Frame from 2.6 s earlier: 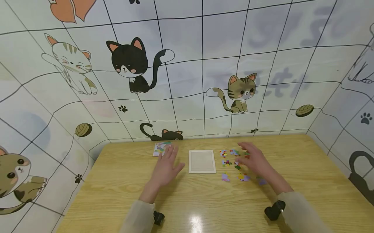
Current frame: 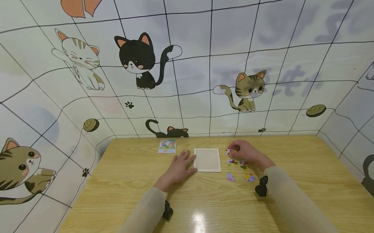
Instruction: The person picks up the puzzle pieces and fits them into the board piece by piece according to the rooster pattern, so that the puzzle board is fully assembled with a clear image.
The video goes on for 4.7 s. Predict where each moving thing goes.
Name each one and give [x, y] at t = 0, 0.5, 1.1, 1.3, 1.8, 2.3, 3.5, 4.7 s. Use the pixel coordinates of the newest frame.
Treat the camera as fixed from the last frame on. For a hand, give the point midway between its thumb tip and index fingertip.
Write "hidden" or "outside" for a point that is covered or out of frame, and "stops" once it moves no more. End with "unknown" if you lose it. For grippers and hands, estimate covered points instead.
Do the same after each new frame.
rooster head puzzle piece: [229, 152] [230, 150] [224, 146] [217, 148] [203, 152] [200, 153] stops
right hand: [231, 153] [231, 151] [226, 144] [219, 145] [206, 149] [203, 150] [201, 152] [213, 145]

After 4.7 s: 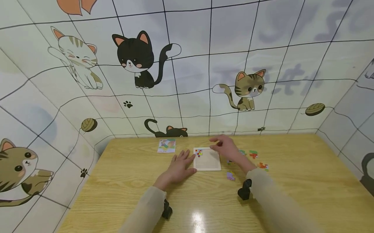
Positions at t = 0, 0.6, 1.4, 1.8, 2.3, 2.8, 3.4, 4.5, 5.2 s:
blue and green puzzle piece: [242, 152] [242, 152] [239, 152] [239, 152] [237, 148] [219, 148] [206, 151] stops
right hand: [213, 145] [245, 148] [242, 153] [242, 153] [239, 149] [222, 148] [210, 151] stops

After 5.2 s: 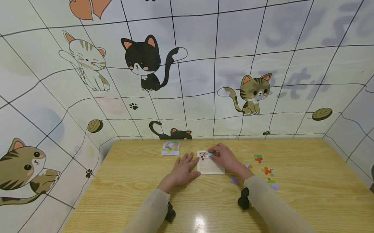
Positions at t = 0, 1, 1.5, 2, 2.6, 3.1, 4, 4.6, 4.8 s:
green and red puzzle piece: [258, 158] [258, 158] [258, 158] [258, 158] [259, 157] [259, 157] [250, 156] [229, 152] [224, 154]
right hand: [212, 155] [212, 155] [238, 147] [257, 151] [261, 158] [261, 159] [252, 155] [231, 151] [226, 152]

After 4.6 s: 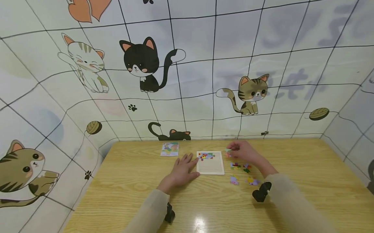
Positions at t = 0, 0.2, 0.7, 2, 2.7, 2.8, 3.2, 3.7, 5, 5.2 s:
green and red puzzle piece: [228, 153] [222, 154] [217, 155] stops
rooster chest puzzle piece: [235, 166] [235, 166] [235, 166] [235, 166] [235, 166] [235, 166] [235, 166] [235, 165] [223, 162] [215, 162]
right hand: [230, 152] [225, 153] [220, 153] [218, 155] [220, 156] [223, 155] [237, 158] [239, 165] [228, 160] [221, 161]

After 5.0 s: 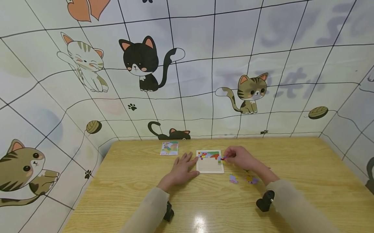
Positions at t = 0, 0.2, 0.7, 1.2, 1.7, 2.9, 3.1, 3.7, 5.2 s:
rooster chest puzzle piece: [222, 161] [215, 160] [204, 160] stops
right hand: [227, 159] [220, 160] [209, 161] [206, 159] [206, 159] [205, 162] [206, 159] [239, 159] [250, 165]

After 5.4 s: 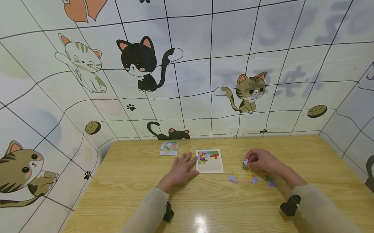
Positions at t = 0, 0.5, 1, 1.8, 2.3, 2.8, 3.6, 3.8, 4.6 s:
rooster body puzzle piece: [245, 164] [231, 161] [213, 161] [208, 159] stops
right hand: [248, 164] [234, 159] [216, 159] [211, 156] [211, 157] [212, 158] [211, 159] [211, 159] [257, 158]

